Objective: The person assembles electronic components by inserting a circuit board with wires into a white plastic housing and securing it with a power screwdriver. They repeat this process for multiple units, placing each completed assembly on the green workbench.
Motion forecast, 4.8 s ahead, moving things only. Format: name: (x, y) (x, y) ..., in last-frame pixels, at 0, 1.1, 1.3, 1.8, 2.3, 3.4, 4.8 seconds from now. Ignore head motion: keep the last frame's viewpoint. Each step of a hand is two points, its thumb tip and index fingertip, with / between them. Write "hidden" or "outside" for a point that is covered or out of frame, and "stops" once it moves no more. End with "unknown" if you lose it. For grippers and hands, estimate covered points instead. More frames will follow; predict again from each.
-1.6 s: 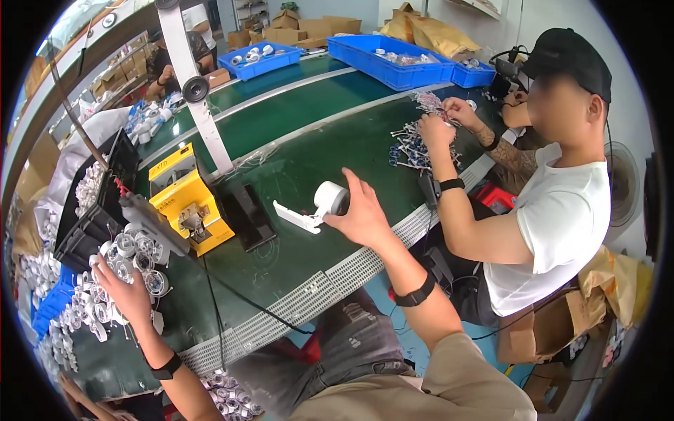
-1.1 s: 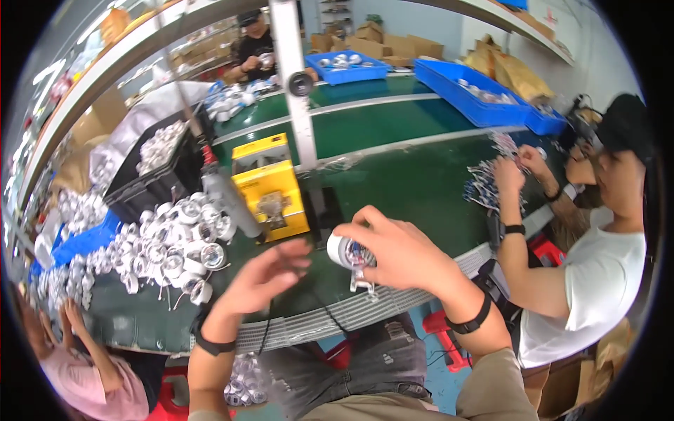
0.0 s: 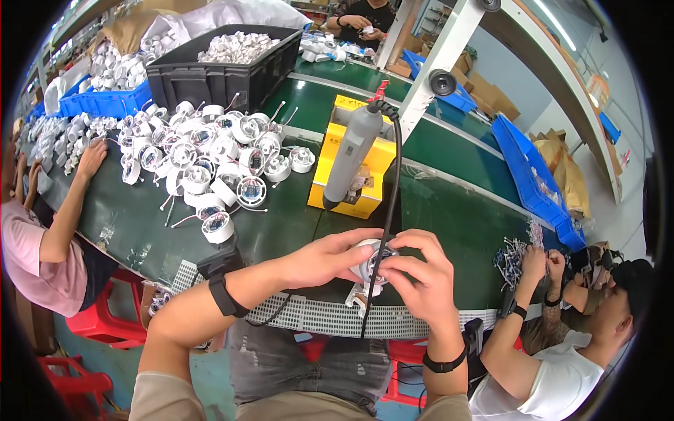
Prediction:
white round housing with flat base and blue battery: (370, 261) (364, 258) (362, 255) (359, 255) (353, 248) (350, 240) (348, 238)
gray power screwdriver: (353, 154) (353, 154) (353, 154) (353, 154) (404, 137) (408, 127) (418, 161)
left hand: (370, 246)/(383, 235) (368, 270)/(381, 235) (364, 269)/(376, 233) (366, 266)/(375, 237) (359, 244)/(364, 237) (354, 237)/(358, 229) (354, 234)/(357, 230)
right hand: (385, 273)/(388, 256) (379, 278)/(375, 257) (375, 277)/(369, 258) (384, 251)/(392, 220) (372, 160)/(392, 128) (397, 136)/(402, 116) (417, 182)/(409, 156)

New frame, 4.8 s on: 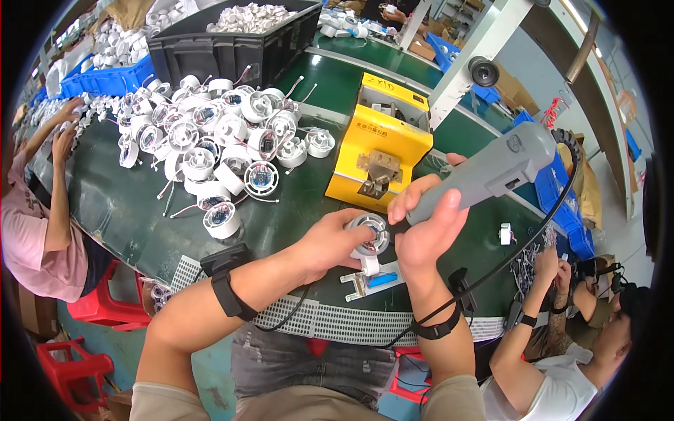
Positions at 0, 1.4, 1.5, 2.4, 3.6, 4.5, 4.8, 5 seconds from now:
white round housing with flat base and blue battery: (368, 236) (116, 148) (72, 156) (72, 156) hidden hidden hidden hidden
gray power screwdriver: (481, 176) (462, 191) (437, 167) (437, 167) (437, 167) (437, 167) (400, 154) (477, 146)
white round housing with wired circuit board: (507, 234) (507, 234) (507, 234) (444, 239) (391, 243) (384, 258) (369, 253) (369, 246)
left hand: (375, 233)/(377, 226) (104, 139)/(111, 139) (60, 175)/(60, 171) (383, 235)/(393, 226) (380, 233)/(391, 214) (388, 260)/(396, 237) (372, 249)/(381, 236) (372, 244)/(377, 235)
right hand: (461, 188)/(447, 153) (397, 201)/(425, 166) (374, 195)/(410, 152) (419, 241)/(438, 230) (400, 252)/(408, 242) (400, 235)/(405, 228) (362, 191)/(392, 143) (443, 151)/(466, 119)

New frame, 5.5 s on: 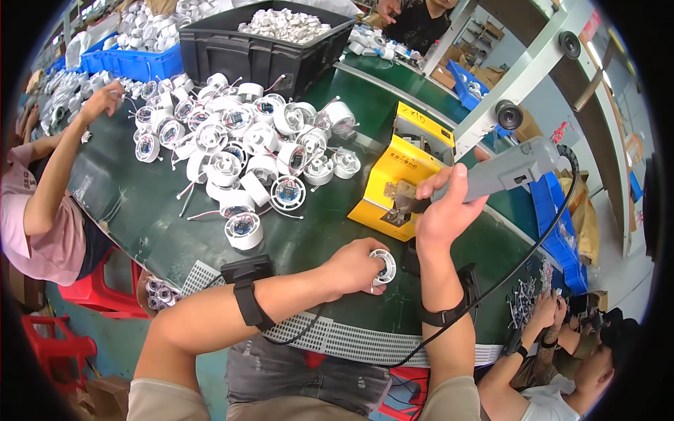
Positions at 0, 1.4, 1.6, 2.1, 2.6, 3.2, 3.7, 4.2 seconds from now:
gray power screwdriver: (497, 174) (477, 224) (472, 222) (494, 222) (451, 197) (460, 185) (428, 183) (428, 183)
white round housing with wired circuit board and hinge: (338, 117) (338, 117) (338, 117) (338, 117) (340, 101) (342, 78) (339, 221) (336, 233)
left hand: (384, 263)/(387, 256) (380, 253)/(388, 251) (381, 248)/(387, 247) (305, 161)/(302, 132) (338, 121)/(332, 112) (347, 57)/(342, 54) (352, 195)/(342, 199) (342, 211)/(335, 210)
right hand: (460, 165)/(475, 147) (436, 223)/(446, 199) (428, 224)/(438, 201) (448, 223)/(461, 202) (422, 207)/(451, 194) (413, 221)/(464, 209) (362, 237)/(373, 212) (359, 253)/(373, 220)

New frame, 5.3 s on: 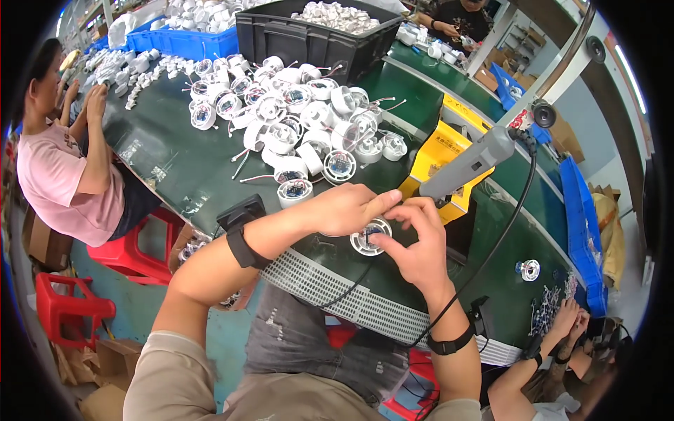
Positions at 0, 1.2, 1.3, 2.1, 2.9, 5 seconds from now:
gray power screwdriver: (469, 164) (469, 164) (469, 164) (469, 164) (473, 162) (506, 209)
white round housing with wired circuit board and hinge: (370, 236) (383, 230) (383, 230) (388, 216) (390, 236) (396, 233)
left hand: (397, 195)/(378, 222) (382, 228)/(393, 200) (382, 229)/(392, 201) (383, 220)/(394, 194) (391, 230)/(402, 213) (398, 229)/(405, 211)
right hand: (380, 235)/(392, 216) (394, 230)/(393, 219) (396, 230)/(395, 219) (395, 222)/(399, 217) (440, 186)/(480, 162) (455, 208)/(463, 181)

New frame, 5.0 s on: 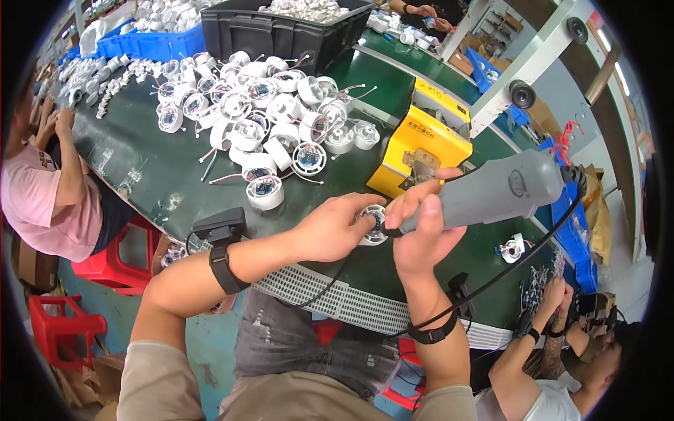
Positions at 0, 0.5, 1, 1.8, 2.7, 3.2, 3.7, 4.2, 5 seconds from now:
gray power screwdriver: (484, 194) (503, 196) (441, 146) (441, 146) (441, 146) (441, 146) (441, 146) (441, 146) (513, 140)
white round housing with wired circuit board and hinge: (372, 224) (368, 232) (365, 233) (146, 157) (142, 105) (142, 105) hidden hidden hidden
white round housing with wired circuit board: (513, 249) (513, 249) (513, 249) (513, 249) (391, 232) (387, 212) (392, 237) (402, 242) (370, 209)
left hand: (373, 220)/(380, 201) (354, 255)/(367, 203) (334, 251)/(341, 215) (153, 167)/(137, 137) (406, 227)/(413, 218) (394, 207)/(401, 182) (398, 225)/(414, 215) (411, 240)/(419, 209) (374, 202)/(377, 198)
right hand: (430, 195)/(437, 167) (469, 193)/(471, 171) (387, 215)/(404, 205) (493, 240)/(504, 233) (412, 236)/(405, 222) (403, 245)/(422, 236) (406, 251)/(413, 239) (409, 246)/(422, 224) (476, 137)/(495, 122)

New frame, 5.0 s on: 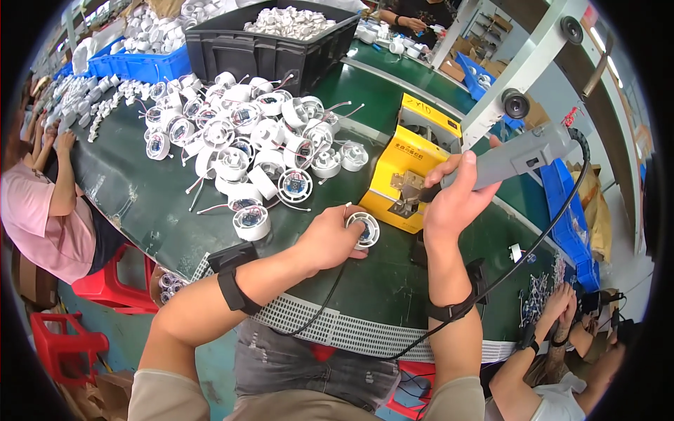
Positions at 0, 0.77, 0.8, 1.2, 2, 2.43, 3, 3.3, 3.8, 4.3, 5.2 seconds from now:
gray power screwdriver: (508, 161) (500, 201) (498, 203) (480, 205) (472, 201) (444, 203) (426, 171) stops
white round housing with wired circuit board: (361, 229) (374, 241) (373, 243) (375, 242) (373, 242) (347, 212) (335, 199) stops
white round housing with wired circuit board: (516, 253) (516, 253) (516, 253) (516, 253) (516, 253) (516, 253) (503, 248) (427, 260) (396, 243) (401, 257) (402, 260)
left hand: (364, 225)/(368, 219) (377, 237)/(381, 229) (377, 237)/(381, 229) (377, 237)/(381, 231) (374, 235)/(379, 229) (344, 212)/(349, 187) (363, 249)/(372, 240) (395, 267)/(404, 243) (395, 256)/(407, 220) (392, 267)/(411, 227) (399, 266)/(413, 238)
right hand: (467, 155)/(488, 136) (457, 197)/(473, 170) (455, 202)/(471, 173) (431, 210)/(451, 180) (425, 210)/(442, 181) (433, 236)/(442, 186) (491, 252)/(510, 240) (414, 276)/(444, 242) (413, 275)/(420, 264) (405, 273)/(410, 260) (401, 269)/(416, 259)

